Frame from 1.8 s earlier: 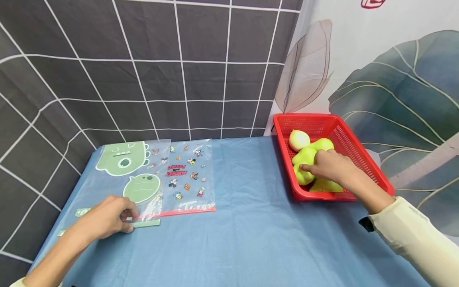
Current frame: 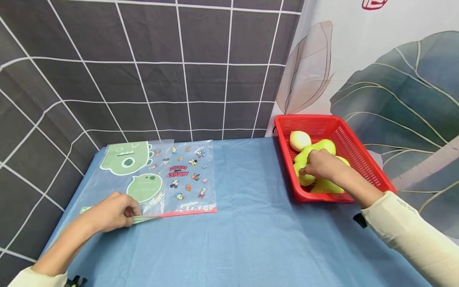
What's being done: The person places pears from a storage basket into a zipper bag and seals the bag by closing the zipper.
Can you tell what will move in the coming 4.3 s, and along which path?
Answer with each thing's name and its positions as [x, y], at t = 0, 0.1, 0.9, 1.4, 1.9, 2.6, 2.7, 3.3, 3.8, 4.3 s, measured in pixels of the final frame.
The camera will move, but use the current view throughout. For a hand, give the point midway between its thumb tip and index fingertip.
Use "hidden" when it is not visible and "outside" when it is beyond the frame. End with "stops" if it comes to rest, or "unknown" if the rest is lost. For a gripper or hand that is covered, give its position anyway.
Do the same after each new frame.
clear zipper bag with green dinosaur print: [125, 179] [126, 179] [126, 177] [129, 175] [146, 186] [173, 190] [180, 186] [204, 183] [207, 181] [212, 176]
round green pear: [305, 175] [305, 175] [308, 172] [314, 168] [311, 156] [292, 142] [288, 140] [266, 125] [248, 118] [241, 128]
left hand: [135, 223] [135, 223] [134, 212] [145, 203] [175, 182] [196, 164] [202, 162] [227, 141] [230, 135] [226, 131]
right hand: [308, 175] [308, 175] [311, 175] [318, 168] [315, 155] [298, 138] [295, 136] [274, 121] [258, 115] [250, 128]

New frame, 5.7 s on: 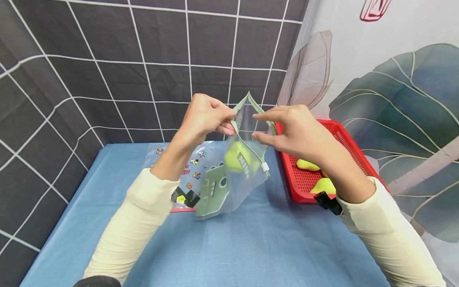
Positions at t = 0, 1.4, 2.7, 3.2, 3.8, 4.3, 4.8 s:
clear zipper bag with green dinosaur print: [233, 166] [235, 153] [238, 150] stops
round green pear: [241, 159] [239, 179] stops
pale yellow pear: [301, 143] [301, 143] [301, 143] [300, 143] [300, 141] [305, 133] [307, 112]
left hand: [236, 115] [227, 104] [230, 102] stops
right hand: [257, 127] [297, 124] [306, 138] [302, 143] [303, 140] [311, 134] [311, 116]

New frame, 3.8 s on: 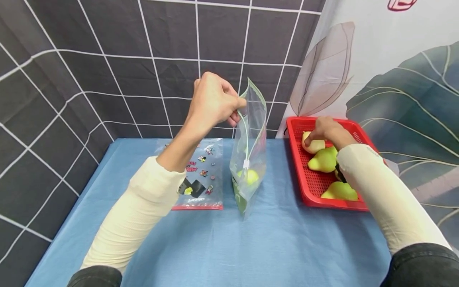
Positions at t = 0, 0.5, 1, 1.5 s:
pale yellow pear: [313, 143] [319, 135] [321, 112] [315, 97]
right hand: [316, 141] [325, 135] [327, 116] [319, 95]

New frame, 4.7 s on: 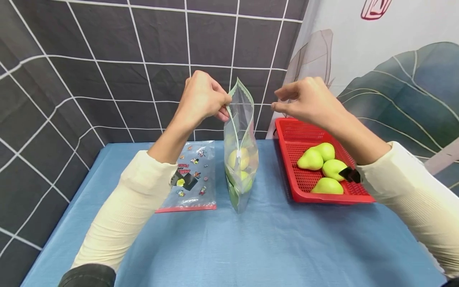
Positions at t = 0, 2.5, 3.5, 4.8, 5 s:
green pear with long neck: [328, 187] [328, 186] [317, 162] [290, 101] [286, 86]
right hand: [277, 100] [330, 184] [320, 154] [295, 94] [289, 79]

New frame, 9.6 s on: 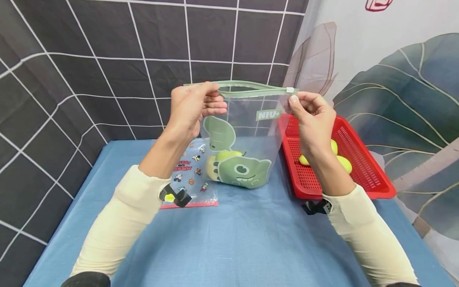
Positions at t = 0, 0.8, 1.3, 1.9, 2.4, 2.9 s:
left hand: [221, 88] [217, 90] [216, 87] [274, 71] [287, 93] [286, 96]

